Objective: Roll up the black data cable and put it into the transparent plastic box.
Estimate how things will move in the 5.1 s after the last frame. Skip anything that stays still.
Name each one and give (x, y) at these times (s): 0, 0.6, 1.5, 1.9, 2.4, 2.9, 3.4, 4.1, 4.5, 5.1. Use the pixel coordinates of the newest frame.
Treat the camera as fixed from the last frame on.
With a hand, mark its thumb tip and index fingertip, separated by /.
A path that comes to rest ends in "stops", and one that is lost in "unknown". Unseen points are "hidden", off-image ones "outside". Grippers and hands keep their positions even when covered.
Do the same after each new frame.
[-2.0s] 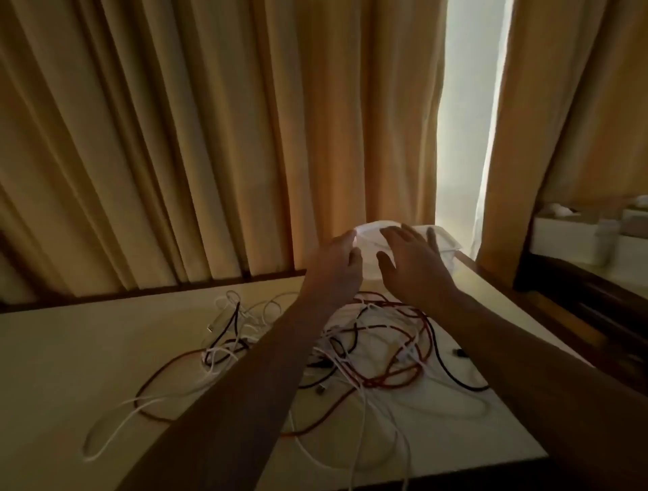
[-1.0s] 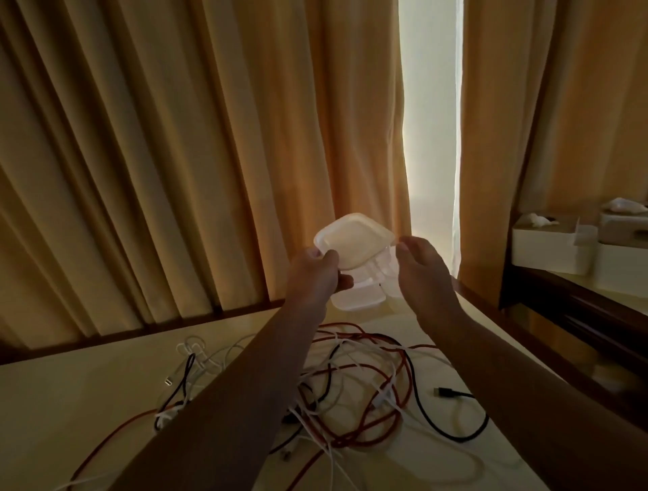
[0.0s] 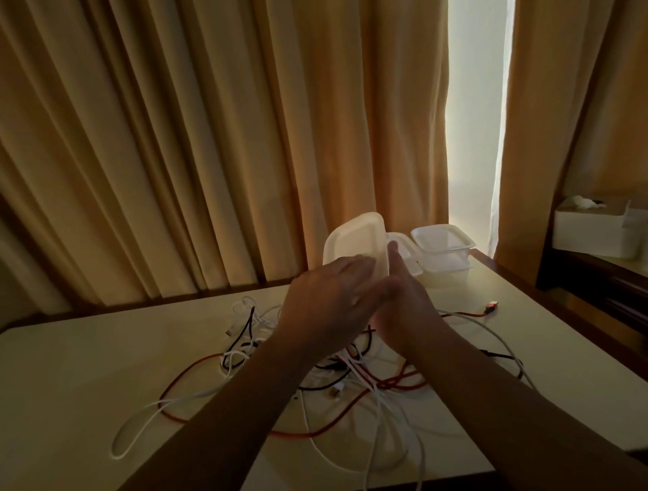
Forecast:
white plastic lid: (356, 243) (333, 248) (156, 256) (13, 362) (28, 383) (3, 391) stops
transparent plastic box: (373, 275) (368, 271) (207, 274) (87, 346) (64, 376) (64, 364) stops
black data cable: (319, 377) (319, 377) (319, 377) (319, 377) (319, 377) (319, 377) (285, 345) (285, 297) (280, 275) (254, 252)
left hand: (393, 274)/(376, 262) (285, 240)/(297, 242) (64, 296)/(87, 284) outside outside outside (218, 321)/(220, 314) (240, 199)/(246, 208) (298, 252)/(299, 272) (206, 200)/(225, 210)
right hand: (389, 244)/(364, 258) (394, 258)/(373, 261) (229, 265)/(231, 252) (94, 354)/(105, 338) (62, 371)/(73, 370) (78, 345)/(94, 352) (236, 315)/(253, 302) (262, 244)/(267, 265) (267, 164)/(255, 187) (248, 301)/(256, 299)

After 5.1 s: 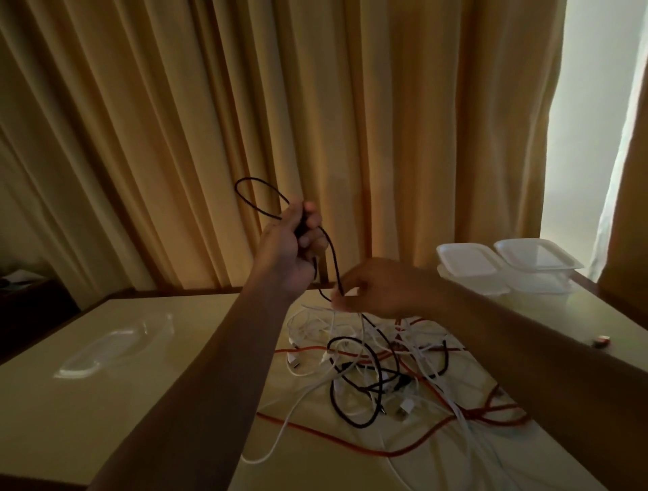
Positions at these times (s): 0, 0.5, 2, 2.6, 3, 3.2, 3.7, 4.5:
black data cable: (330, 253) (331, 251) (463, 279) (472, 289) (465, 274) (469, 288) (497, 269) (487, 277)
left hand: (296, 200)/(314, 211) (359, 241)/(355, 261) (454, 246)/(464, 251) (471, 294)/(482, 301) (476, 300)/(471, 308) (460, 268)/(455, 268) (478, 325)/(485, 346) (478, 287)/(481, 318)
right hand: (330, 304)/(335, 303) (348, 186)/(341, 210) (459, 256)/(451, 274) (472, 259)/(476, 257) (450, 283)/(442, 288) (463, 276)/(448, 298) (503, 258)/(485, 255) (499, 264)/(474, 269)

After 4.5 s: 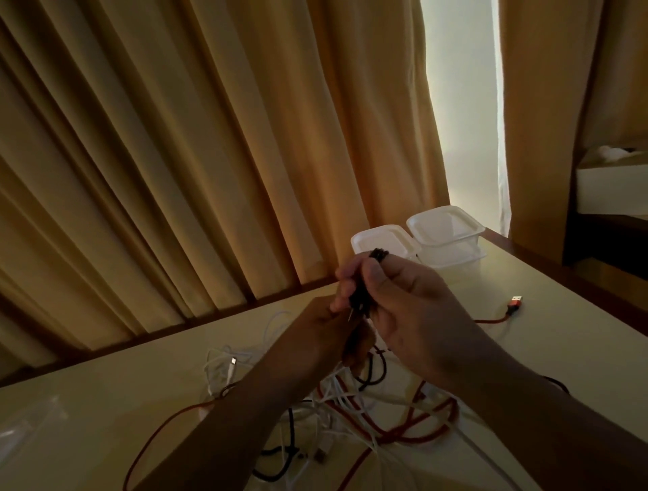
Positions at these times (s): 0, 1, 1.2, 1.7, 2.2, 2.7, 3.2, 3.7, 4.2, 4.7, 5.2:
black data cable: (363, 283) (371, 292) (384, 261) (359, 320) (362, 291) (365, 308) (358, 308) (332, 308) (338, 314) (343, 315) (348, 322)
left hand: (365, 292)/(374, 327) (350, 284)/(365, 296) (388, 327)/(403, 351) (344, 275)/(349, 281) (364, 308)/(368, 318) (351, 275)/(367, 275) (343, 283)/(366, 280) (315, 283)/(326, 285) (315, 285)/(337, 295) (331, 291)/(344, 293) (333, 295)/(346, 301)
right hand: (367, 269)/(339, 282) (366, 269)/(352, 278) (386, 253)/(359, 255) (348, 306)/(336, 335) (356, 289)/(353, 316) (361, 288)/(369, 319) (353, 299)/(343, 311) (338, 321)/(351, 298) (355, 300)/(352, 301) (346, 299)/(337, 287) (348, 308)/(336, 292)

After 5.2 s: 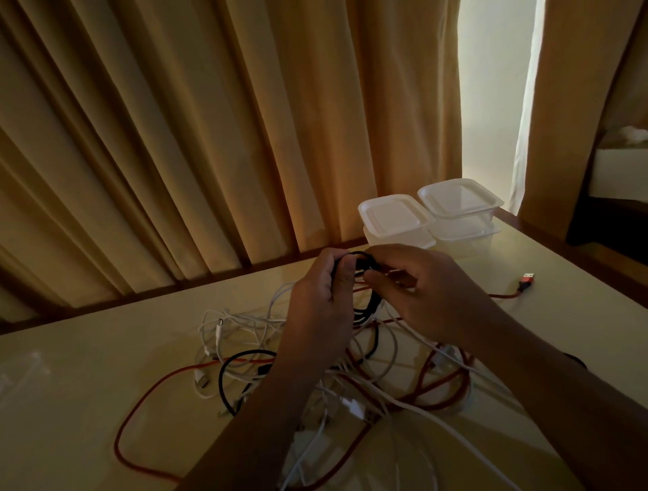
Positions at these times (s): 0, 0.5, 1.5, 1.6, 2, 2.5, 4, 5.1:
black data cable: (363, 286) (361, 287) (372, 292) (371, 294) (379, 274) (375, 273) (377, 274) (340, 285)
left hand: (350, 257)/(363, 265) (348, 256)/(359, 265) (336, 267)/(356, 269) (329, 265)/(349, 269) (369, 289)/(379, 288) (362, 281)/(373, 277) (381, 272)/(368, 298) (324, 267)/(330, 255)
right hand: (365, 272)/(352, 255) (371, 278)/(356, 278) (376, 261)/(363, 287) (374, 263)/(367, 295) (390, 246)/(374, 256) (390, 246)/(376, 251) (391, 251)/(376, 255) (366, 287)/(375, 306)

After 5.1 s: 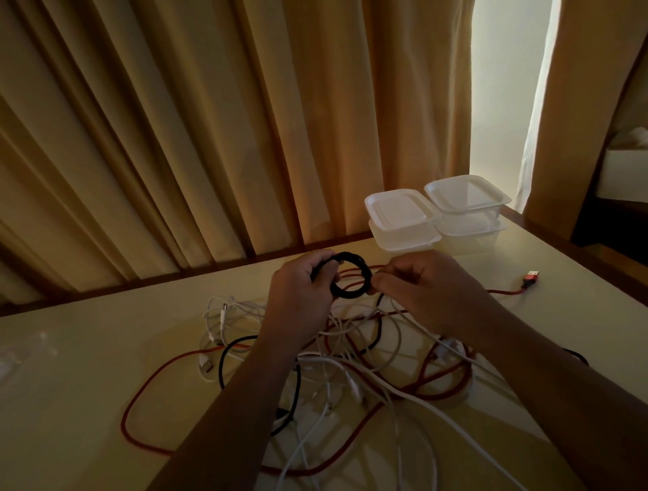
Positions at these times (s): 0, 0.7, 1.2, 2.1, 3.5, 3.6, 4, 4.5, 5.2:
transparent plastic box: (28, 359) (28, 359) (28, 359) (28, 359) outside outside (3, 382) (9, 371) (9, 371)
black data cable: (346, 275) (357, 267) (364, 266) (285, 251) (36, 360) (34, 363) (18, 368) stops
black data cable: (283, 400) (283, 400) (283, 400) (283, 400) (283, 400) (283, 400) (283, 400) (276, 372) (259, 239)
left hand: (331, 258)/(337, 246) (345, 267)/(350, 252) (343, 265)/(353, 254) (264, 253)/(273, 241) (4, 364)/(2, 359) (2, 356)/outside (22, 329)/(46, 314) (243, 340)/(235, 333) (143, 184)/(163, 198)
right hand: (372, 278)/(381, 297) (382, 260)/(369, 264) (385, 271)/(374, 264) (312, 241)/(307, 232) outside outside (83, 346)/(81, 318) (281, 341)/(286, 338) (241, 250)/(259, 282)

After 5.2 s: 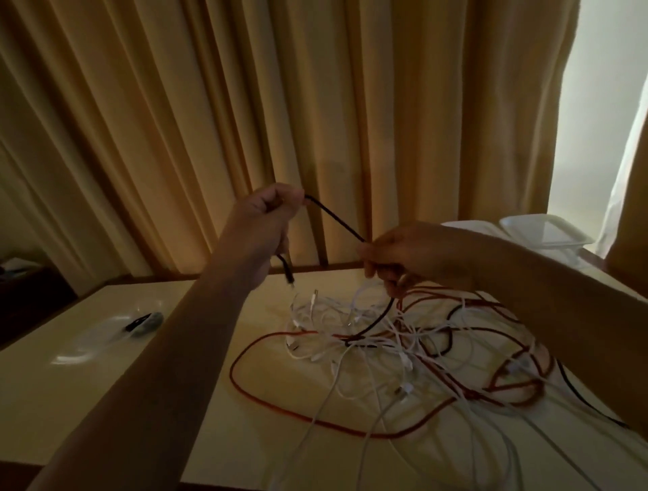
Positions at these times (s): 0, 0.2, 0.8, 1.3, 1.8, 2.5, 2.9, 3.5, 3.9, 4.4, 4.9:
black data cable: (362, 243) (389, 199) (347, 221) (365, 181) (323, 185) (294, 150) (350, 233) (397, 307) (440, 247) (462, 272) (470, 277)
left hand: (296, 192)/(306, 203) (290, 175)/(305, 190) (339, 164)/(351, 191) (350, 178)/(379, 188) (303, 135)/(321, 146) (284, 117)/(307, 130) (364, 239)/(350, 251) (424, 213)/(422, 208) (425, 204)/(435, 219) (465, 286)/(467, 299) (485, 282)/(477, 292)
right hand: (357, 248)/(366, 275) (385, 202)/(382, 226) (353, 268)/(348, 267) (362, 113)/(354, 131) (358, 219)/(361, 230) (343, 286)/(348, 297) (435, 158)/(418, 175) (463, 215)/(451, 241) (475, 247)/(474, 283) (483, 236)/(456, 231) (473, 260)/(455, 257)

